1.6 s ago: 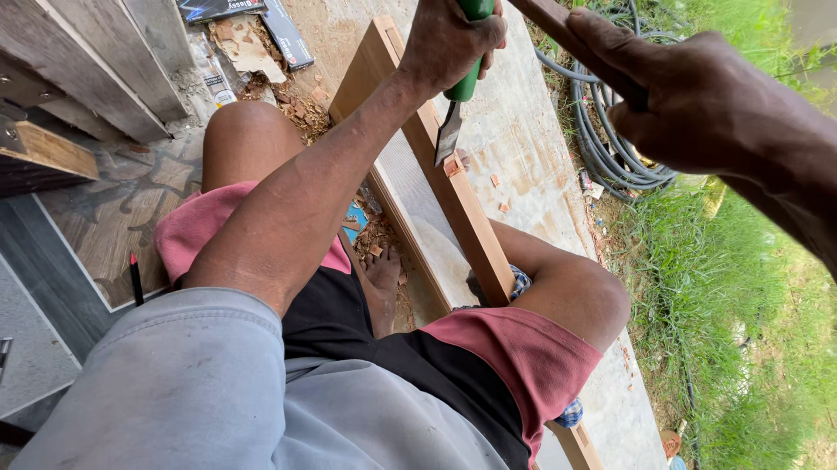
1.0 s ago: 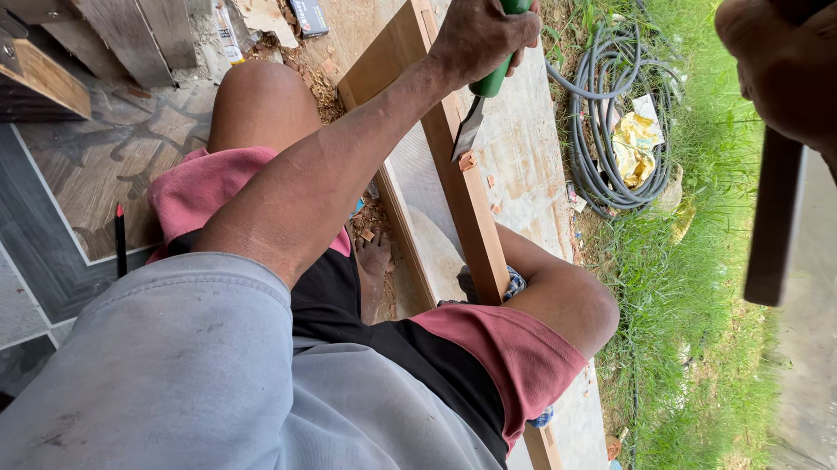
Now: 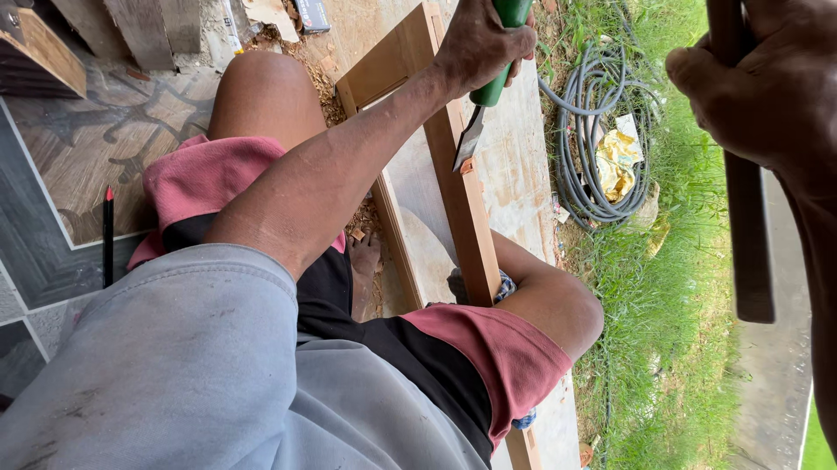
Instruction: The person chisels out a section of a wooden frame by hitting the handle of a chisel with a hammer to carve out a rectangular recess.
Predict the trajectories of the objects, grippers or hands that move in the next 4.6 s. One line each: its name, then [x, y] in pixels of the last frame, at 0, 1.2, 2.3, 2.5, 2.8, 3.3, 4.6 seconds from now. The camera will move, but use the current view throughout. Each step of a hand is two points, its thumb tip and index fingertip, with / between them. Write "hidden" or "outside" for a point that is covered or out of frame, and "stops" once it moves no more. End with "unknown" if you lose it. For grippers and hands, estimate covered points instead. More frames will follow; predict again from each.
green-handled chisel: [489, 89] [556, 90] [518, 103] [522, 112] [570, 112] [537, 58] [498, 67]
wooden-handled hammer: [732, 59] [683, 103] [605, 314] [606, 316] [778, 387] [618, 263] [596, 303]
left hand: [532, 37]/[526, 27] [571, 102]/[573, 70] [562, 74]/[557, 62] [573, 82]/[577, 57] [583, 134]/[601, 91] [565, 65]/[562, 54] [555, 33]/[545, 42]
right hand: [663, 79]/[687, 26] [651, 177]/[706, 76] [572, 331]/[618, 307] [573, 330]/[619, 305] [685, 328]/[770, 313] [586, 308]/[641, 261] [569, 333]/[614, 297]

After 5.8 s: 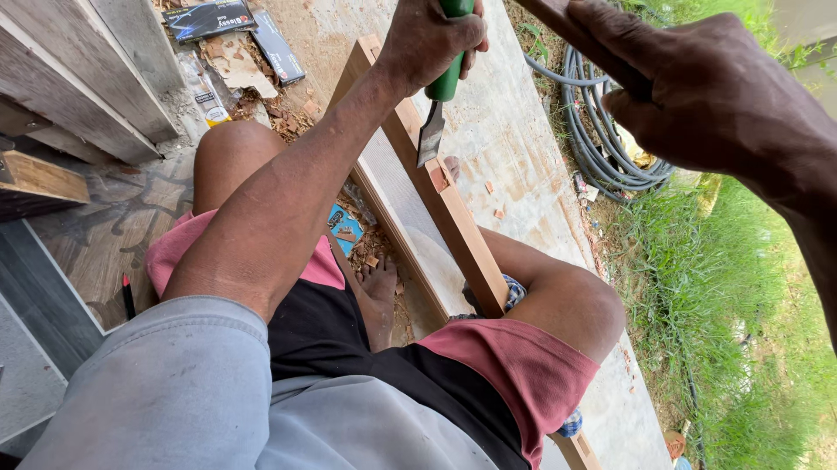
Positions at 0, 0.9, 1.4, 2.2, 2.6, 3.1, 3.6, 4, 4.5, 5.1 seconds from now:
wooden-handled hammer: [608, 63] [744, 87] [582, 38] [646, 48] [639, 78] [707, 68] [711, 27] [595, 56] outside [621, 30]
left hand: [483, 17]/[480, 22] [479, 27]/[474, 24] [473, 24]/[469, 23] [473, 22]/[464, 22] [462, 12]/[453, 6] [488, 30]/[475, 19] [483, 21]/[479, 20] [478, 19]/[473, 22] [467, 21]/[463, 19] [467, 34]/[464, 32]
right hand: [650, 51]/[661, 25] [624, 65]/outside [599, 83]/outside [619, 88]/outside [633, 144]/[655, 43] [658, 98]/outside [621, 111]/[592, 9] [622, 50]/outside [615, 60]/outside [613, 81]/outside

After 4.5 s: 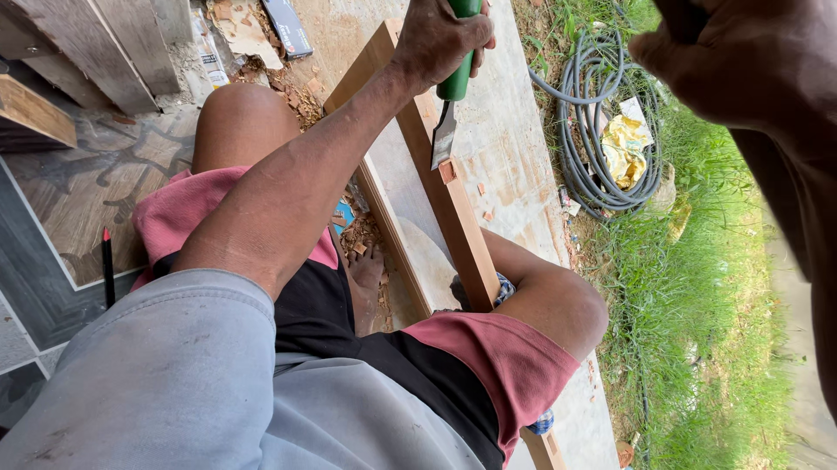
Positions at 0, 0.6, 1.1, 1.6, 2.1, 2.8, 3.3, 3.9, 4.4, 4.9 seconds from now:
green-handled chisel: [452, 84] [457, 93] [459, 96] [453, 97] [454, 101] [506, 102] [484, 97] [490, 105] [522, 125] [549, 116]
wooden-handled hammer: [683, 23] [639, 49] [604, 77] [729, 188] [608, 66] [660, 178] [625, 315] [617, 316] [623, 306] [628, 201]
left hand: [486, 28]/[483, 25] [486, 40]/[483, 37] [488, 40]/[486, 42] [479, 44]/[475, 47] [481, 47]/[478, 47] [544, 49]/[538, 46] [515, 50]/[509, 41] [523, 63]/[518, 55] [571, 95]/[566, 85] [568, 119]/[573, 70]
right hand: [630, 77]/[623, 2] [627, 97]/[596, 10] [624, 111]/[594, 31] [625, 90]/[617, 48] [611, 106]/[603, 38] [637, 238]/[680, 167] [593, 340]/[640, 318] [590, 339]/[631, 316] [595, 336]/[641, 308] [618, 266]/[648, 197]

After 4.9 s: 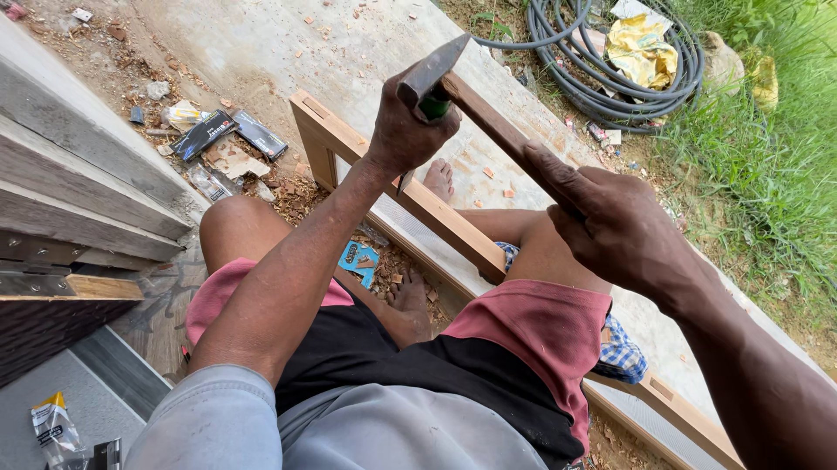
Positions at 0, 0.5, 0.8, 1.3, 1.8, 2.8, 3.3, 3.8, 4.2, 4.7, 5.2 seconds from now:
green-handled chisel: [430, 110] [350, 114] [378, 123] [356, 120] [370, 121] [368, 127] [377, 133] [376, 133] [372, 131] [371, 139] [380, 137]
wooden-handled hammer: [521, 150] [603, 247] [606, 249] [605, 251] [562, 94] [420, 47] [462, 16] [429, 65] [447, 47] [404, 76] [417, 81]
left hand: [451, 101]/[423, 63] [351, 43]/[333, 44] [388, 65]/[375, 67] [348, 63]/[339, 59] [375, 57]/[365, 63] [364, 66]/[358, 69] [376, 71]/[363, 65] [371, 69]/[367, 74] [366, 74]/[358, 74] [363, 73]/[356, 73] [370, 78]/[367, 81]
right hand: [554, 212]/[529, 140] [594, 292]/[625, 245] [589, 287]/[622, 244] [589, 293]/[619, 255] [551, 130]/[558, 39] [455, 61]/[388, 5] [469, 48]/outside [471, 85]/[405, 25] [462, 76]/[394, 13] [451, 86]/[383, 34] [460, 91]/[401, 46]

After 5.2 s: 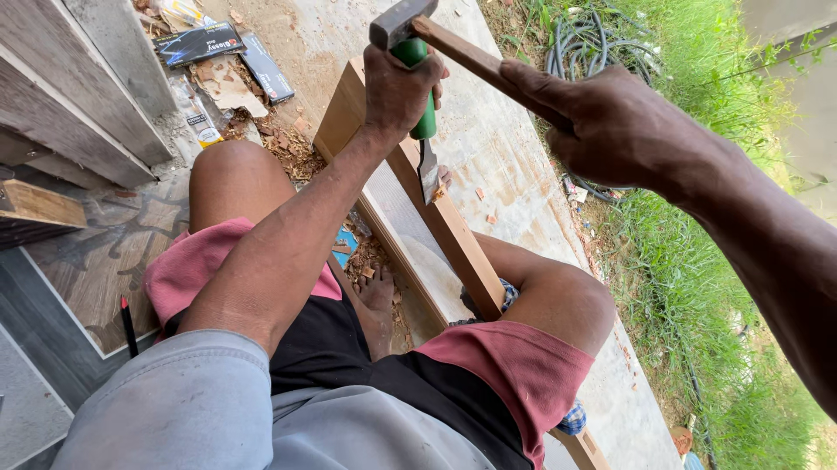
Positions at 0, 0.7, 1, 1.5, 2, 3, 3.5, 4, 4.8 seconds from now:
green-handled chisel: [424, 121] [429, 121] [459, 139] [451, 122] [466, 138] [449, 85] [417, 84] [440, 78] [457, 96]
wooden-handled hammer: [510, 87] [537, 89] [596, 155] [603, 308] [609, 304] [607, 300] [604, 305] [606, 305] [611, 301]
left hand: [436, 58]/[432, 60] [452, 65]/[446, 66] [500, 101]/[499, 91] [478, 77]/[474, 69] [491, 101]/[490, 91] [480, 6]/outside [430, 18]/[421, 12] [478, 18]/[470, 14] [503, 54]/[501, 38]
right hand: [550, 114]/[508, 46] [568, 137]/[535, 57] [599, 214]/[611, 136] [582, 341]/[623, 301] [581, 338]/[624, 299] [590, 341]/[626, 296] [579, 342]/[620, 302] [580, 344]/[622, 304] [586, 339]/[629, 300]

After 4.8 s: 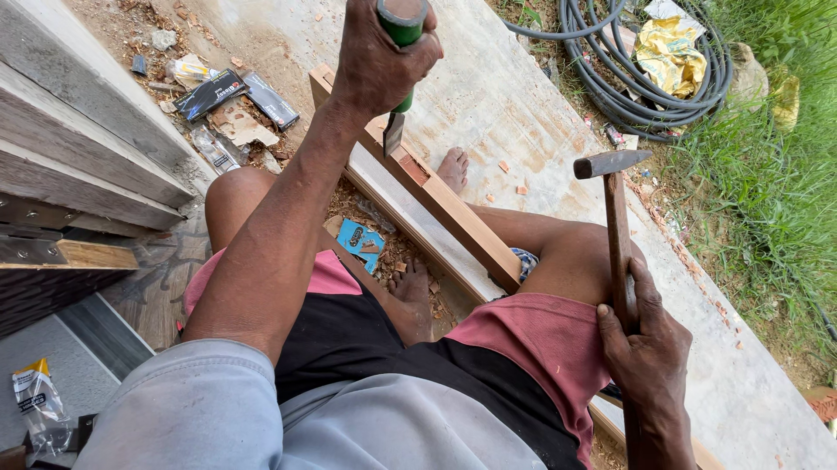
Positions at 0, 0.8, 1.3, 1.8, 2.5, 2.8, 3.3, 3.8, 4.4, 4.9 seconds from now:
green-handled chisel: [402, 94] [385, 95] [385, 94] [379, 92] [377, 98] [383, 93] [374, 92] [366, 102] [369, 106] [337, 87]
wooden-handled hammer: [620, 264] [560, 43] outside [689, 28] [481, 5] [473, 9] outside outside outside [594, 204]
left hand: [434, 41]/[425, 27] [410, 41]/[408, 36] [404, 30]/[398, 27] [395, 29]/[385, 14] [389, 27]/[382, 15] [389, 28]/[387, 25] [372, 32]/[371, 28] [363, 34]/[365, 35] [363, 52]/[365, 47] [330, 13]/[328, 13]
right hand: [602, 308]/[639, 258] [553, 113]/[516, 19] [561, 26]/outside [525, 30]/outside [519, 40]/outside [512, 33]/outside outside [483, 28]/outside [472, 47]/outside [596, 261]/[615, 191]

